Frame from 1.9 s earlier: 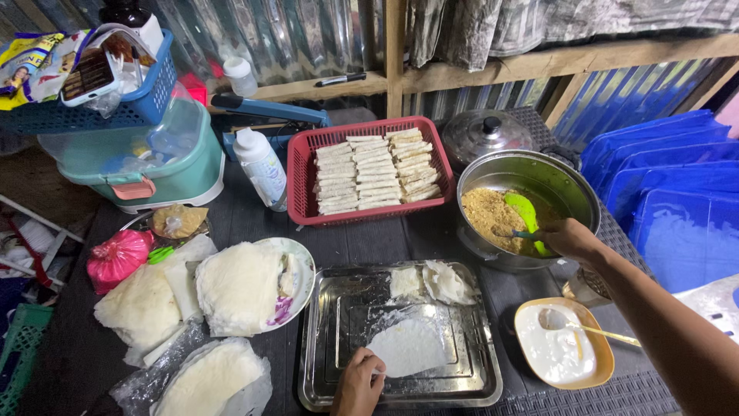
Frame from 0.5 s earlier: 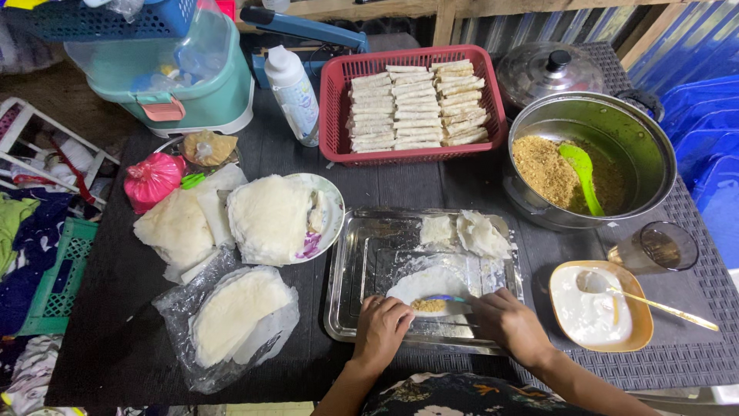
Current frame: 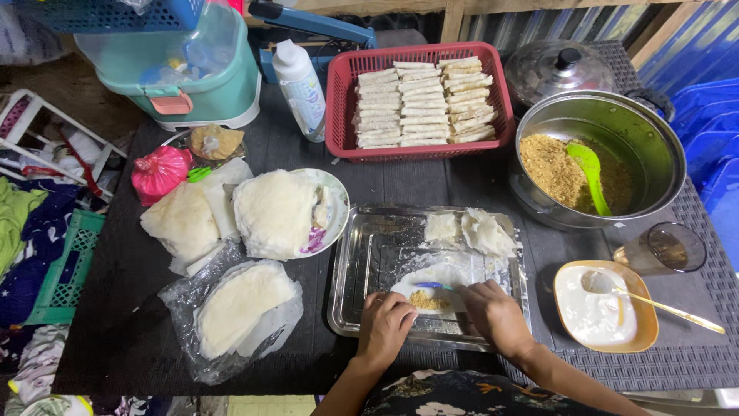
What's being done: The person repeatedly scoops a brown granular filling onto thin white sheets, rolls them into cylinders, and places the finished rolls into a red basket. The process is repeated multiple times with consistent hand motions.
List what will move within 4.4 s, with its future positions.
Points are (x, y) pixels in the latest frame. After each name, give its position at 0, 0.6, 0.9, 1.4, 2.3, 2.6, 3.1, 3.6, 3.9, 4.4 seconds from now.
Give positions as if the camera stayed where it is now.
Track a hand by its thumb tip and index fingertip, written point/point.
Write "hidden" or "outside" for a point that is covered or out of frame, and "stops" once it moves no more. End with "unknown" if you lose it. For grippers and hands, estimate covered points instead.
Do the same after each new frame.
blue plastic spoon: (439, 285) (525, 227) (567, 199) (585, 193) stops
left hand: (414, 316)/(412, 313) (415, 315)/(411, 312) (415, 312)/(410, 310) (414, 293)/(410, 294) (425, 305)/(428, 294) (416, 298)/(418, 279) (420, 300)/(422, 284) (429, 311)/(427, 300) (421, 306)/(423, 281) (415, 289)/(421, 276)
right hand: (470, 315)/(455, 284) (525, 262)/(514, 250) (597, 206)/(598, 186) (458, 307)/(451, 292) (453, 313)/(447, 291) (449, 307)/(445, 292) (445, 308)/(432, 287) (450, 316)/(436, 294) (451, 309)/(444, 288) (451, 297)/(440, 285)

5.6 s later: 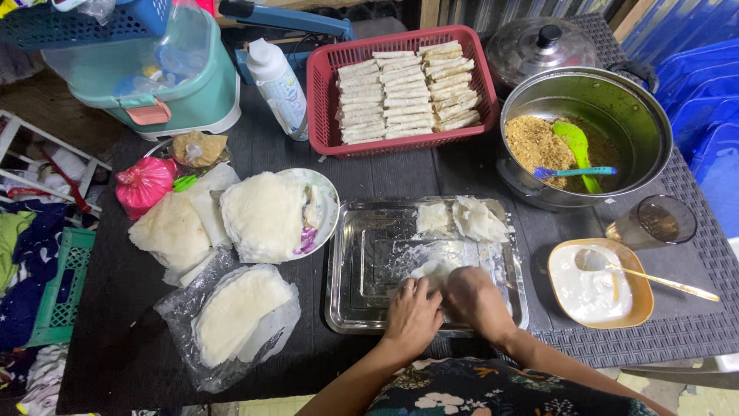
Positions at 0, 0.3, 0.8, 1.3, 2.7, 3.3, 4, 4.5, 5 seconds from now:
thin white wrapper sheet: (433, 275) (431, 276) (424, 285) (428, 283) (432, 281) (424, 288) (417, 286) stops
left hand: (440, 313)/(434, 296) (429, 301)/(426, 281) (405, 298)/(396, 298) (426, 305)/(418, 294) (428, 306)/(436, 290) (421, 319)/(425, 299) (438, 329)/(428, 296) (440, 332)/(429, 301) (438, 332)/(426, 308)
right hand: (452, 294)/(451, 284) (446, 308)/(438, 289) (445, 317)/(435, 293) (449, 316)/(438, 293) (461, 299)/(446, 266) (490, 296)/(485, 253) (455, 305)/(422, 273) (458, 301)/(406, 280) (434, 307)/(396, 280)

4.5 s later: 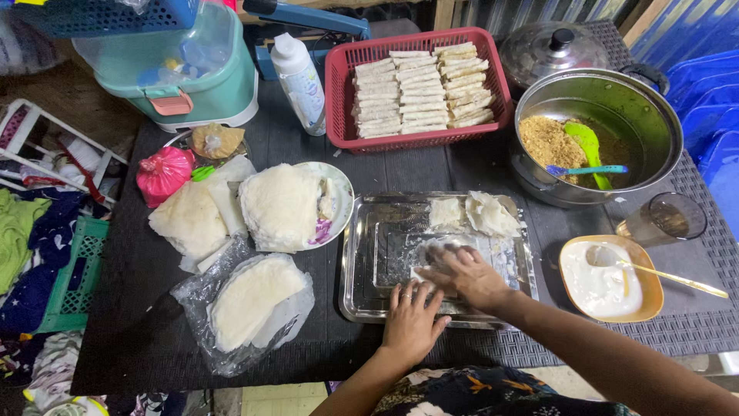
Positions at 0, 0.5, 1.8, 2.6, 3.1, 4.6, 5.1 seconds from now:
thin white wrapper sheet: (425, 275) (422, 277) (430, 274) (431, 271) (439, 266) (431, 272) (431, 269)
left hand: (448, 319)/(438, 289) (446, 319)/(434, 296) (449, 317)/(438, 290) (448, 318)/(438, 294) (424, 301)/(435, 289) (425, 284)/(426, 277) (421, 273)/(421, 273)
right hand: (466, 290)/(416, 268) (442, 295)/(406, 267) (462, 292)/(429, 264) (452, 278)/(443, 262) (452, 304)/(444, 288) (446, 291)/(441, 277) (446, 285)/(437, 272)

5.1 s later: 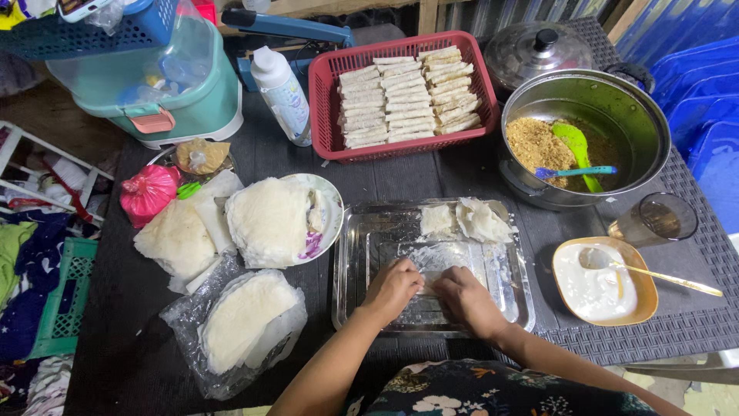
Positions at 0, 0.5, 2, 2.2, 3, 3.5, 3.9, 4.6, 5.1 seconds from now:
left hand: (419, 287)/(419, 286) (421, 295)/(422, 289) (421, 279)/(415, 278) (418, 275)/(416, 276) (421, 284)/(426, 276) (419, 286)/(425, 275) (422, 287)/(425, 276) (423, 289)/(423, 280) (420, 281)/(421, 268)
right hand: (445, 299)/(435, 285) (442, 302)/(434, 286) (442, 292)/(435, 276) (444, 289)/(438, 274) (443, 293)/(434, 274) (447, 294)/(435, 274) (446, 286)/(435, 269) (441, 292)/(437, 285) (445, 283)/(438, 275)

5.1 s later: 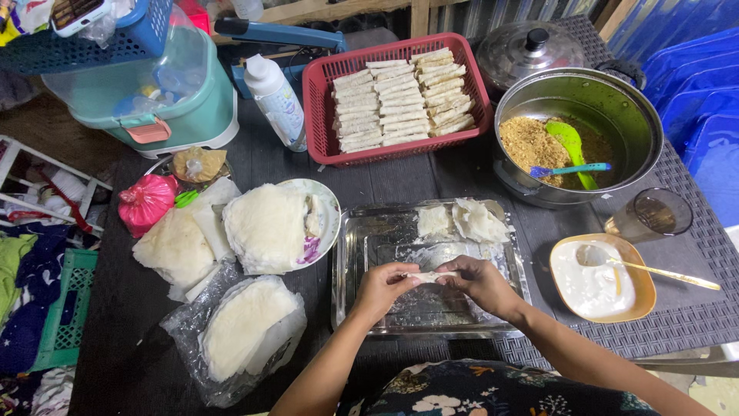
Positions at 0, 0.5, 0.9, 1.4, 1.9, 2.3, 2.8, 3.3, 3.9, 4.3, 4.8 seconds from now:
green plastic rice paddle: (572, 148) (572, 148) (572, 148) (572, 148) (572, 148) (572, 148) (569, 142) (566, 137) (561, 131) (568, 105) (563, 123)
thin white wrapper sheet: (430, 276) (438, 266) (439, 265) (433, 269) (444, 249) (486, 195) (533, 117) (529, 124) (516, 129) (512, 131) (507, 132)
left hand: (418, 282)/(418, 268) (425, 275)/(423, 258) (424, 275)/(424, 257) (418, 270)/(421, 260) (429, 252)/(432, 239) (472, 210)/(474, 187) (513, 124)/(515, 120) (511, 123)/(517, 112) (508, 116)/(507, 104) (497, 122)/(500, 126) (487, 134)/(493, 123)
right hand: (443, 283)/(436, 275) (451, 276)/(446, 264) (451, 273)/(445, 264) (446, 274)/(441, 271) (463, 258)/(456, 249) (511, 191)/(500, 190) (561, 106)/(547, 109) (571, 175)/(567, 168) (572, 154)/(582, 141) (591, 137)/(597, 113) (595, 149)/(593, 131)

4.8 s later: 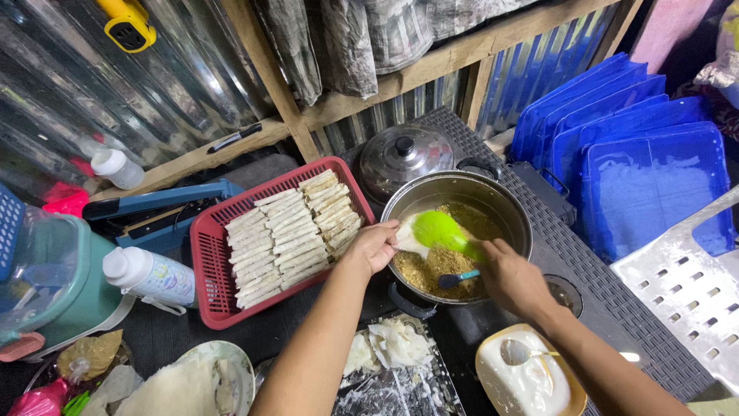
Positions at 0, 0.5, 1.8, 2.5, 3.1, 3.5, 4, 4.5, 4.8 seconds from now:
green plastic rice paddle: (446, 235) (447, 232) (443, 244) (457, 258) stops
thin white wrapper sheet: (410, 236) (399, 244) (381, 250) outside outside outside stops
thin white wrapper sheet: hidden hidden hidden hidden (176, 403) outside (220, 414) (284, 410) outside
left hand: (394, 240)/(399, 223) (391, 234)/(398, 221) (375, 231)/(381, 217) (341, 348)/(339, 321) outside/(174, 414) outside outside/(187, 396) outside/(260, 396) (283, 407)/(287, 408)
right hand: (477, 262)/(472, 241) (480, 265)/(476, 243) (468, 271)/(467, 244) (350, 333)/(344, 319) (369, 375)/(361, 319) (335, 360)/(329, 318) (276, 402)/(277, 386) (296, 400)/(289, 388) (311, 390)/(305, 386)

